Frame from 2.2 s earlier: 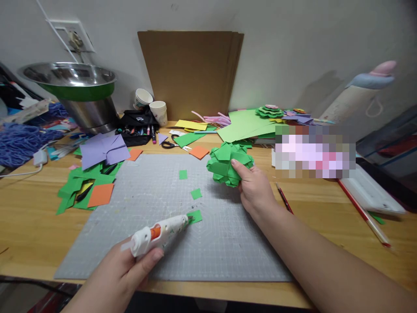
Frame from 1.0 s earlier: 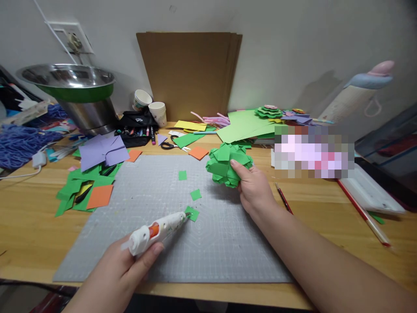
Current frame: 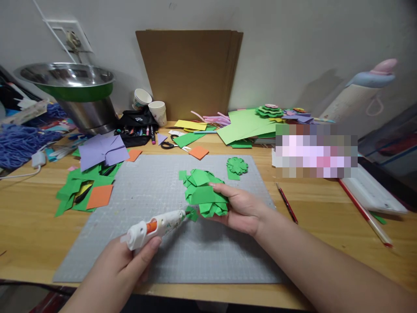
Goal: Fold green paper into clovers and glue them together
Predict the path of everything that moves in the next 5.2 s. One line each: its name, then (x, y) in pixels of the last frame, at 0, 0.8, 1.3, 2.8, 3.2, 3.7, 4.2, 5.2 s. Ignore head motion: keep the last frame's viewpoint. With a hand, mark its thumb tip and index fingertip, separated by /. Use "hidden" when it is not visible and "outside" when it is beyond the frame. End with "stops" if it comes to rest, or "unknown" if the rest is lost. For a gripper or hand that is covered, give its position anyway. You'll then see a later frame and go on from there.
white hot glue gun: (154, 229) (155, 231) hidden (137, 193) stops
large green folded paper clover: (207, 193) (207, 190) (207, 190) (210, 186) (208, 189) (208, 195) (211, 190) (211, 185)
small green paper square: (192, 214) (192, 214) (192, 214) (189, 211) (158, 146) (187, 178) hidden hidden
right hand: (208, 185)/(204, 184) (210, 182)/(204, 182) (209, 182)/(201, 182) (213, 178)/(206, 177) (209, 182)/(205, 184) (206, 186)/(205, 189) (208, 185)/(207, 186) (214, 179)/(216, 187)

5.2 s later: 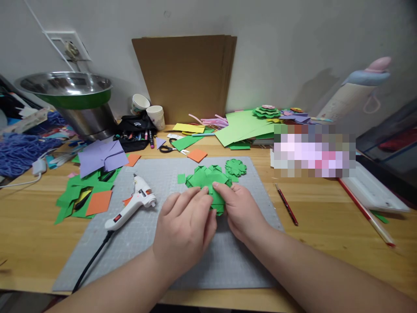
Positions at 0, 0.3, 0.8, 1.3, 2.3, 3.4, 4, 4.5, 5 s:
large green folded paper clover: (208, 189) (208, 188) (207, 190) (206, 191) (207, 190) (196, 191) (204, 185) (201, 203) (200, 199)
left hand: (211, 210)/(214, 200) (214, 216)/(217, 203) (199, 187)/(198, 185) (204, 193)/(205, 189) (207, 194)/(203, 185) (187, 179)/(188, 178) (175, 175)/(180, 185) (200, 194)/(202, 187) (199, 194)/(200, 189)
right hand: (211, 183)/(214, 191) (210, 181)/(213, 190) (208, 183)/(206, 183) (205, 184)/(200, 183) (203, 188)/(202, 183) (206, 182)/(200, 187) (215, 175)/(213, 180) (205, 188)/(207, 194) (200, 193)/(202, 183)

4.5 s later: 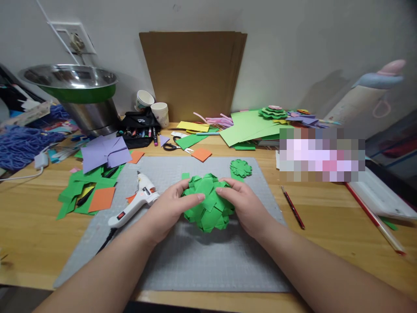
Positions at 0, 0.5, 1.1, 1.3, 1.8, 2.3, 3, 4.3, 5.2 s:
large green folded paper clover: (208, 203) (207, 199) (207, 201) (206, 202) (201, 196) (208, 201) (201, 199) (199, 201) (204, 198)
left hand: (208, 193)/(209, 187) (206, 194)/(206, 189) (208, 197)/(206, 193) (209, 200)/(207, 195) (203, 192)/(204, 190) (202, 188)/(205, 185) (205, 197)/(205, 188) (206, 199)/(201, 189) (194, 176)/(204, 183)
right hand: (213, 188)/(214, 194) (207, 193)/(208, 183) (207, 196)/(210, 179) (207, 199)/(209, 181) (211, 185)/(210, 179) (216, 181)/(215, 176) (209, 188)/(209, 193) (207, 192)/(209, 199) (211, 185)/(212, 192)

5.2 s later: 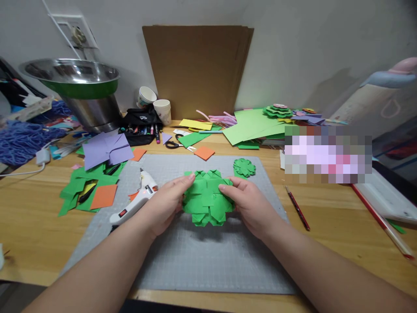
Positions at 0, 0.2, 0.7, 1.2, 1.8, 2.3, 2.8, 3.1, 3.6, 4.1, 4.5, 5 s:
white hot glue gun: (142, 194) (142, 194) (142, 194) (142, 194) (142, 194) (143, 189) (140, 233) (147, 223) (146, 221) (127, 199) (146, 196) (136, 203)
large green folded paper clover: (208, 197) (206, 193) (209, 202) (207, 187) (206, 192) (220, 195) (212, 184) (212, 185) (212, 185) (209, 188) (214, 184) (214, 185)
left hand: (198, 175)/(208, 181) (195, 175)/(203, 177) (201, 178)/(205, 185) (199, 176)/(196, 178) (169, 166)/(167, 161) (140, 201)/(136, 188) (144, 247)/(152, 244) (147, 236)/(156, 235) (149, 229)/(153, 243) (120, 203)/(144, 212) (149, 205)/(141, 201) (203, 186)/(196, 180)
right hand: (215, 184)/(216, 191) (221, 176)/(215, 186) (215, 185)/(211, 190) (217, 183)/(210, 181) (214, 186)/(210, 188) (228, 186)/(212, 183) (223, 181)/(219, 179) (222, 184)/(219, 180) (222, 184)/(220, 182) (220, 184)/(217, 182) (225, 175)/(219, 175) (222, 180)/(217, 178)

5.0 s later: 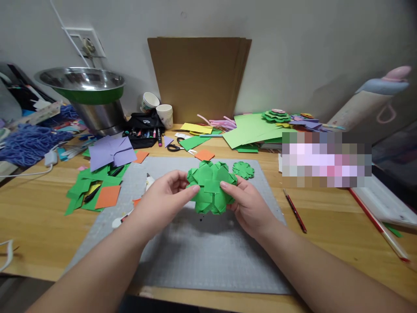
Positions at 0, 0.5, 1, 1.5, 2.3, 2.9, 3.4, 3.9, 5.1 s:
large green folded paper clover: (212, 187) (212, 185) (214, 182) (215, 181) (213, 184) (217, 180) (205, 193) (206, 200) (207, 191)
left hand: (201, 187)/(195, 181) (202, 181)/(202, 177) (182, 166)/(184, 175) (203, 187)/(198, 182) (180, 169)/(182, 183) (181, 168)/(174, 164) (201, 180)/(202, 182) (204, 186)/(200, 192) (208, 193)/(207, 188)
right hand: (220, 182)/(215, 180) (217, 181)/(212, 178) (220, 178)/(217, 176) (220, 178)/(219, 172) (217, 181)/(216, 174) (223, 177)/(220, 171) (216, 181)/(208, 181) (207, 195)/(203, 191) (211, 190)/(208, 185)

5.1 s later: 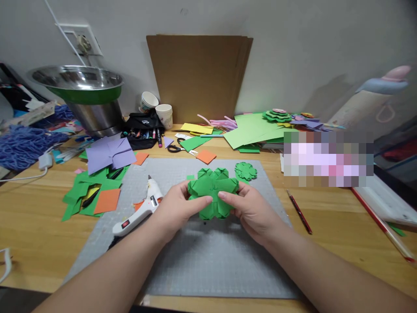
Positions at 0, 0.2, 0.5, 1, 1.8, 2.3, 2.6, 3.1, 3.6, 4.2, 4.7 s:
large green folded paper clover: (213, 194) (213, 195) (213, 197) (213, 197) (211, 197) (211, 198) (210, 197) (213, 197) (213, 199) (227, 178) (214, 197)
left hand: (215, 196)/(212, 190) (216, 197)/(213, 192) (218, 198)/(215, 194) (218, 197)/(214, 193) (212, 192)/(220, 188) (216, 196)/(220, 183) (218, 199)/(217, 192) (216, 196)/(214, 193) (215, 198)/(212, 195) (196, 174)/(186, 189) (203, 181)/(211, 183)
right hand: (218, 193)/(214, 187) (215, 198)/(212, 193) (213, 200)/(210, 193) (214, 198)/(211, 193) (232, 192)/(215, 192) (244, 179)/(228, 182) (217, 198)/(217, 193) (219, 193)/(218, 191) (216, 198)/(214, 195) (230, 180)/(227, 172) (238, 181)/(234, 169)

